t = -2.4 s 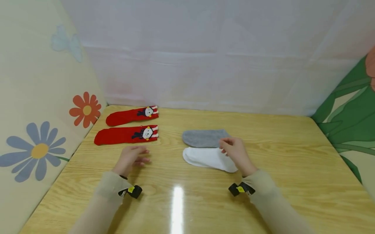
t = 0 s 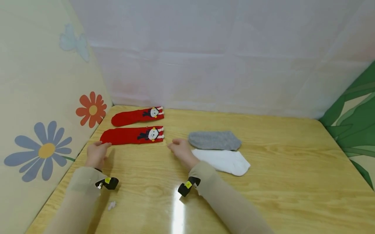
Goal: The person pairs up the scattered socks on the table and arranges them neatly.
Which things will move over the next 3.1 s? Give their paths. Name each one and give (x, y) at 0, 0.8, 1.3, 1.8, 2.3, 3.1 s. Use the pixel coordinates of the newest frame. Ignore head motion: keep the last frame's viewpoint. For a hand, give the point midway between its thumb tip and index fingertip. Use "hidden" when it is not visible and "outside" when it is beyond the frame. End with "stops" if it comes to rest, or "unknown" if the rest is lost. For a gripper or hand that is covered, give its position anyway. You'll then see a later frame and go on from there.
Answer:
right hand: (171, 143) (164, 136) (162, 136) (159, 136) (163, 139) (167, 136)

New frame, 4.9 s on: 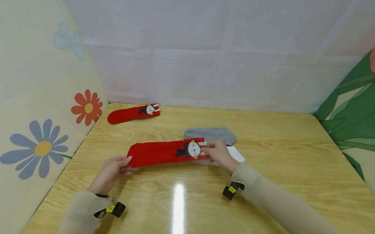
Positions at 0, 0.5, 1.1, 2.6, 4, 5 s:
red sock with cartoon figure: (168, 152) (176, 156) (192, 165) (210, 176) stops
left hand: (134, 160) (141, 163) (157, 170) (175, 178) (167, 165) (127, 140)
right hand: (204, 151) (212, 154) (231, 168) (251, 183) (254, 176) (213, 141)

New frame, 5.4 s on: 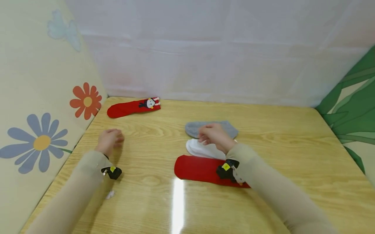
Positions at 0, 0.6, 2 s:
left hand: (119, 130) (105, 121) (103, 111)
right hand: (199, 131) (177, 121) (162, 106)

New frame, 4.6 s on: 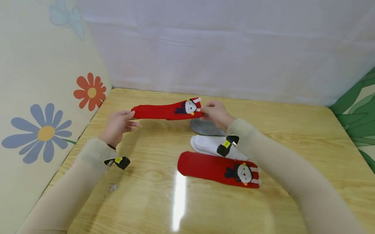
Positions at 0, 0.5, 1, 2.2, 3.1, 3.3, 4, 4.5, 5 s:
red sock with cartoon figure: (167, 111) (181, 121) (191, 127) (211, 144) (218, 158) (218, 161) (217, 165) stops
left hand: (136, 113) (146, 123) (155, 127) (173, 144) (182, 158) (182, 160) (182, 163) stops
right hand: (203, 110) (218, 123) (231, 125) (254, 147) (260, 164) (259, 167) (257, 171) stops

